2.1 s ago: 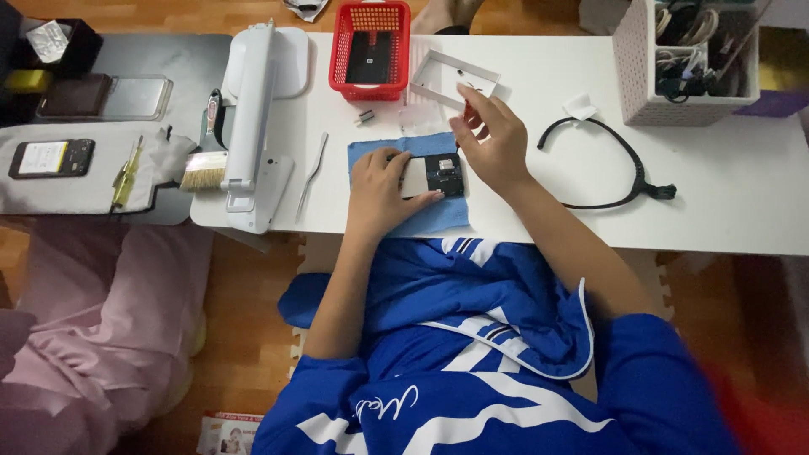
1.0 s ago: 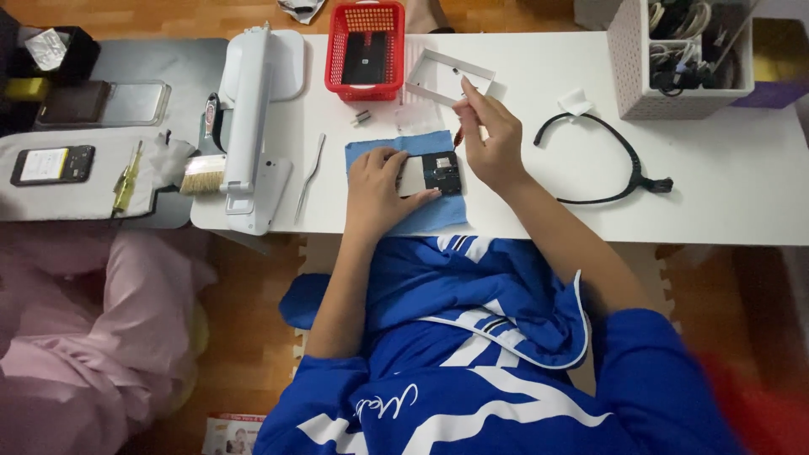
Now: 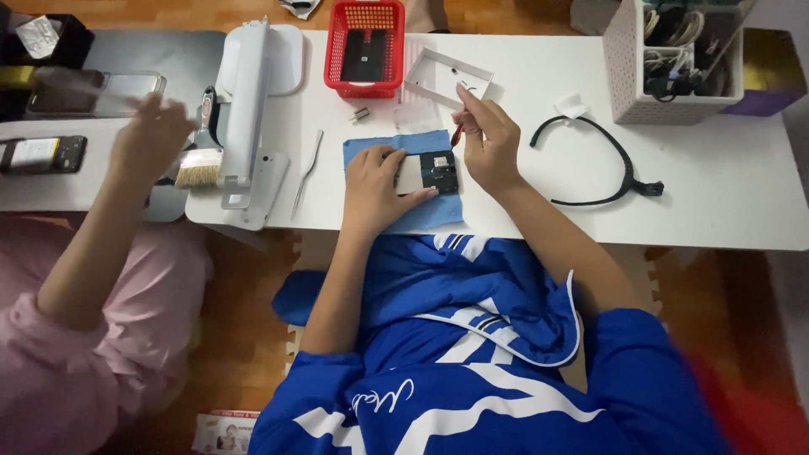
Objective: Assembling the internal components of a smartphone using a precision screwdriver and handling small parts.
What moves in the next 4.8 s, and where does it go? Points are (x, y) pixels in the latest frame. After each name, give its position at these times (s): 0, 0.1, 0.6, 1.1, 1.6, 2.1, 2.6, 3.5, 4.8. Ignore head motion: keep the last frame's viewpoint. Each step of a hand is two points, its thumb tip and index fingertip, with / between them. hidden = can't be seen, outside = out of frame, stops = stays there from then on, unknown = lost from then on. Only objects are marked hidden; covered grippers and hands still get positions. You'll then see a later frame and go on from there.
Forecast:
right hand: (461, 111)/(456, 86) (453, 113)/(453, 84) (447, 120)/(449, 97) (462, 110)/(462, 81) (468, 109)/(469, 77) (442, 119)/(447, 89) (443, 123)/(441, 100) (448, 120)/(446, 95) (450, 116)/(451, 87)

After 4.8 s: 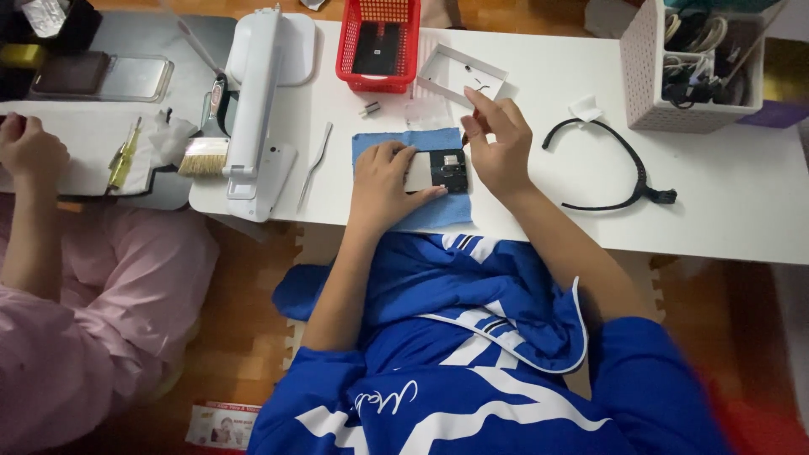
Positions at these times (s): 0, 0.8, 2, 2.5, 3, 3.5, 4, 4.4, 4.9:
red precision screwdriver: (470, 128) (472, 128) (484, 121) (489, 120) (485, 124) (479, 134) (464, 148) (458, 147) (415, 119)
small silver metal magnetizer: (370, 109) (370, 109) hidden (455, 155) (446, 136) (448, 138) (431, 147) (430, 149) (368, 137)
left hand: (441, 193)/(413, 151) (443, 193)/(414, 150) (368, 112)/(363, 107) (443, 156)/(449, 147) (444, 142)/(444, 132) (444, 142)/(442, 136) (426, 152)/(427, 145) (425, 151)/(426, 147) (364, 140)/(361, 136)
right hand: (465, 115)/(468, 85) (468, 115)/(471, 85) (480, 109)/(484, 81) (493, 103)/(498, 76) (473, 120)/(467, 112) (468, 139)/(465, 133) (457, 151)/(463, 155) (454, 143)/(465, 152) (410, 118)/(422, 120)

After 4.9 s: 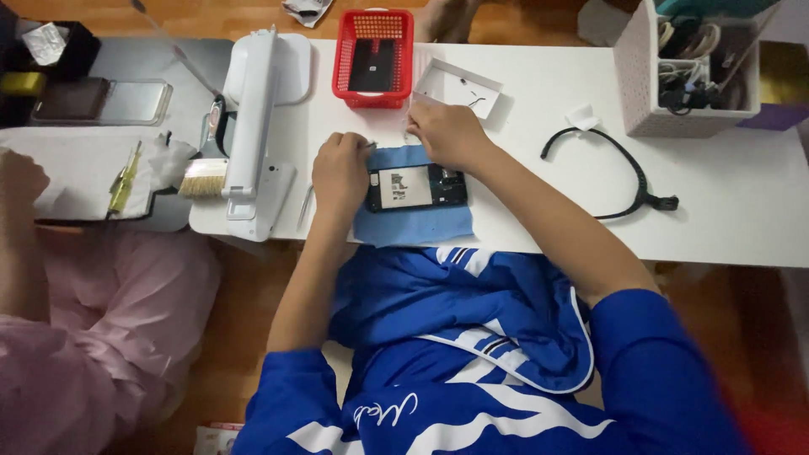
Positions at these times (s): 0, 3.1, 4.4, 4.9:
red precision screwdriver: (415, 126) (460, 139) stops
small silver metal magnetizer: (369, 147) (353, 132) stops
left hand: (365, 150)/(362, 146) (368, 218)/(368, 188) (448, 195)/(430, 163) (448, 195)/(430, 164)
right hand: (409, 125)/(421, 127) (453, 132)/(446, 105) (439, 140)/(444, 106) (455, 125)/(450, 97)

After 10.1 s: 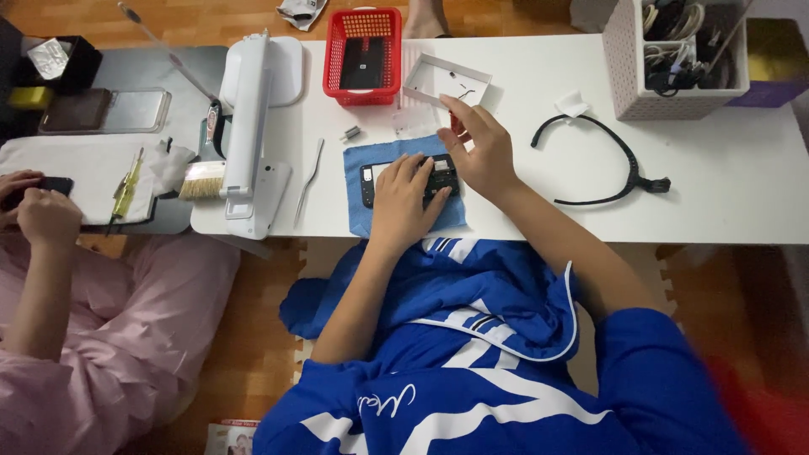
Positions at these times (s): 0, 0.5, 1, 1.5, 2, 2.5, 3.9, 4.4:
left hand: (448, 191)/(431, 161) (448, 192)/(432, 162) (448, 191)/(432, 161) (448, 191)/(433, 161) (448, 181)/(444, 158) (453, 166)/(448, 168) (413, 203)/(390, 160) (414, 203)/(392, 161)
right hand: (444, 125)/(444, 94) (440, 130)/(441, 97) (443, 128)/(445, 95) (454, 118)/(455, 88) (464, 115)/(466, 87) (474, 109)/(477, 81) (454, 126)/(453, 107) (451, 126)/(451, 107)

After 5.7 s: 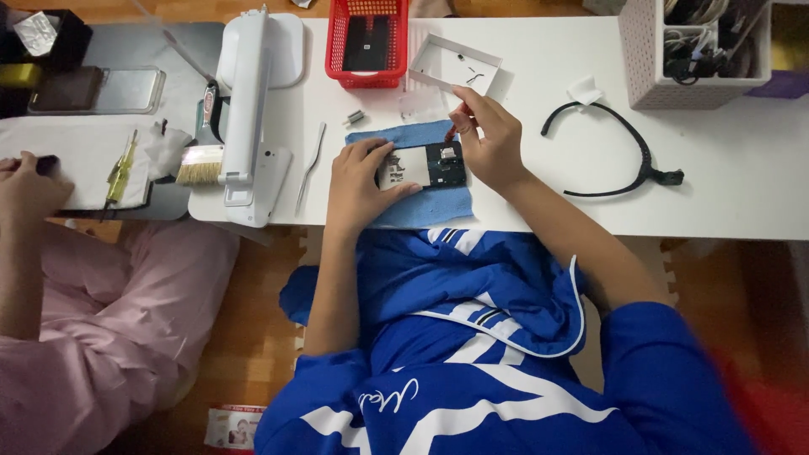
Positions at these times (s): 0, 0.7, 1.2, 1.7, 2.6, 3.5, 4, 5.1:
red precision screwdriver: (456, 123) (456, 123) (451, 124) stops
right hand: (450, 111)/(451, 85) (449, 112)/(451, 87) (435, 120)/(437, 93) (417, 119)/(418, 95) (428, 111)/(431, 83) (430, 110)/(431, 81) (438, 107)/(438, 79) (427, 116)/(427, 95)

